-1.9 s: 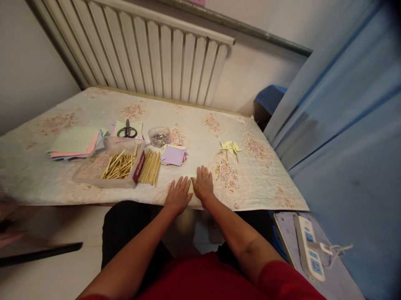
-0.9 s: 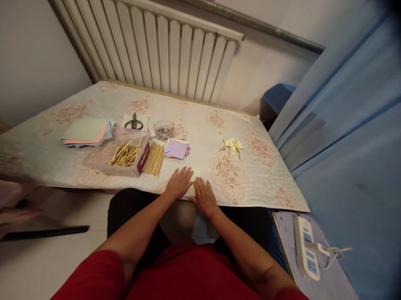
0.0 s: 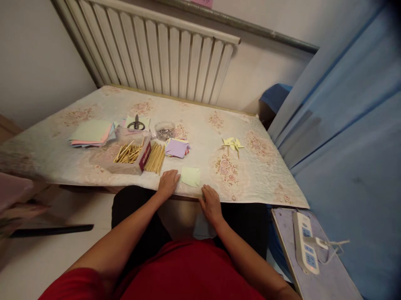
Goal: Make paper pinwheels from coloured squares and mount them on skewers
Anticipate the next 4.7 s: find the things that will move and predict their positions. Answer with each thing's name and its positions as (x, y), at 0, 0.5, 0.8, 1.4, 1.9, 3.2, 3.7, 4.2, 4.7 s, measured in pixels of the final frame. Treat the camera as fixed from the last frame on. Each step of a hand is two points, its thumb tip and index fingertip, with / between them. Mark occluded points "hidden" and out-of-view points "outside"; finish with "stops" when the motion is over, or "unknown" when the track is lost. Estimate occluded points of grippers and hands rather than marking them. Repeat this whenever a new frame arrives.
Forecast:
pale green pinwheel paper: (190, 177) (193, 176) (195, 177) (192, 178) (202, 190) (202, 198) stops
left hand: (178, 175)/(179, 173) (188, 176)/(182, 170) (186, 176)/(185, 176) (189, 178)/(188, 175) (195, 189)/(197, 184) (188, 201)/(196, 198) (190, 200)/(191, 201) (195, 197)/(193, 197) (193, 197)/(192, 197)

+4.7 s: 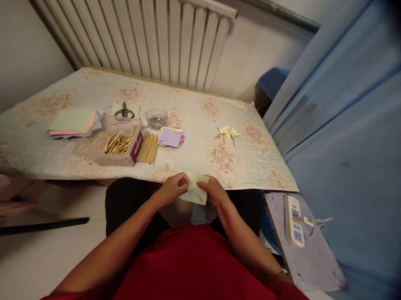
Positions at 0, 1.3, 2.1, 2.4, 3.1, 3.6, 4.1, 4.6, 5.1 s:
left hand: (189, 187)/(188, 187) (189, 185)/(188, 185) (192, 187)/(189, 187) (191, 188)/(191, 186) (190, 194)/(193, 193) (187, 186)/(189, 179) (180, 201)/(191, 191) (185, 194)/(185, 196) (187, 190)/(184, 194)
right hand: (197, 184)/(195, 181) (195, 185)/(194, 181) (194, 187)/(193, 181) (193, 187)/(193, 183) (194, 191)/(193, 191) (195, 186)/(194, 186) (194, 186)/(193, 183) (192, 187)/(190, 185) (190, 187)/(189, 186)

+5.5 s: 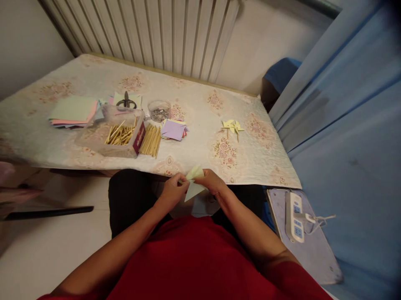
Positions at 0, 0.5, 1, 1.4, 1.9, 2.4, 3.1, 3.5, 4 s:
pale green pinwheel paper: (194, 182) (193, 182) (192, 182) (193, 182) (192, 182) (192, 182) (190, 179) stops
left hand: (190, 182)/(186, 185) (189, 181)/(184, 184) (188, 182)/(184, 186) (188, 182)/(185, 186) (188, 182)/(184, 186) (187, 182)/(183, 185) (188, 183)/(181, 170) (189, 179)/(188, 177) (188, 179)/(188, 176)

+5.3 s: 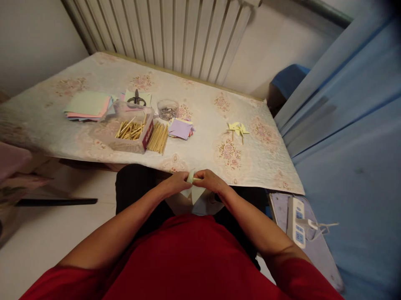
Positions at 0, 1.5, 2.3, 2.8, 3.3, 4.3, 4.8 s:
pale green pinwheel paper: (192, 186) (197, 179) (195, 180) (195, 179) (194, 179) (190, 184) (190, 185)
left hand: (190, 186)/(193, 185) (192, 181)/(190, 183) (193, 178)/(186, 181) (193, 178)/(187, 180) (193, 178)/(188, 174) (193, 184)/(195, 181) (191, 186)/(191, 184)
right hand: (194, 182)/(198, 185) (197, 175)/(200, 178) (195, 176)/(197, 179) (194, 177)/(195, 178) (194, 178)/(196, 179) (203, 172)/(200, 166) (193, 183)/(196, 186)

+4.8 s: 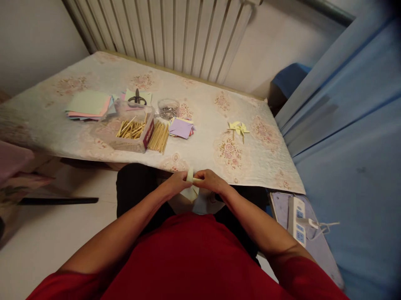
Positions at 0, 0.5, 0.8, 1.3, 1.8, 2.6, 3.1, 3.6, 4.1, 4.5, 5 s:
pale green pinwheel paper: (190, 184) (190, 185) (191, 184) (195, 178) (195, 178) (194, 178) (195, 179) (194, 178) (194, 178) (193, 177) (191, 177)
left hand: (192, 185)/(192, 183) (191, 185)/(194, 184) (192, 182)/(194, 178) (184, 190)/(193, 185) (191, 184)/(190, 186) (193, 178)/(189, 181) (194, 178)/(189, 183) (194, 178)/(189, 183) (193, 178)/(189, 183) (193, 177)/(184, 170) (195, 176)/(194, 174)
right hand: (194, 182)/(197, 185) (195, 184)/(197, 186) (196, 182)/(198, 184) (200, 176)/(202, 178) (199, 177)/(201, 178) (197, 177)/(200, 178) (196, 177)/(199, 179) (196, 178)/(199, 179) (195, 179)/(198, 179) stops

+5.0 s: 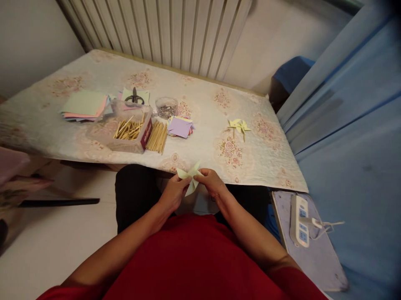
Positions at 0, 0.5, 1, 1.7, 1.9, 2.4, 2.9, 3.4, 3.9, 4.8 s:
pale green pinwheel paper: (190, 178) (188, 176) (188, 171) (186, 140) (183, 138) (184, 138) (183, 137) (184, 136) stops
small metal thumbtack: hidden hidden hidden hidden hidden hidden hidden (169, 98) (213, 152) hidden
left hand: (194, 177)/(193, 175) (190, 175)/(191, 173) (191, 169)/(191, 168) (186, 140)/(189, 139) (183, 138)/(185, 137) (184, 137)/(187, 136) (184, 134)/(187, 135) (184, 136)/(185, 136) (185, 133)/(187, 134) (186, 133)/(187, 133)
right hand: (194, 177)/(196, 178) (193, 177)/(192, 176) (191, 170)/(193, 173) (191, 122)/(191, 123) (179, 107)/(180, 109) (162, 109)/(160, 110) (164, 111)/(163, 113) (171, 98)/(170, 99) (212, 152)/(211, 154) (210, 154)/(210, 157)

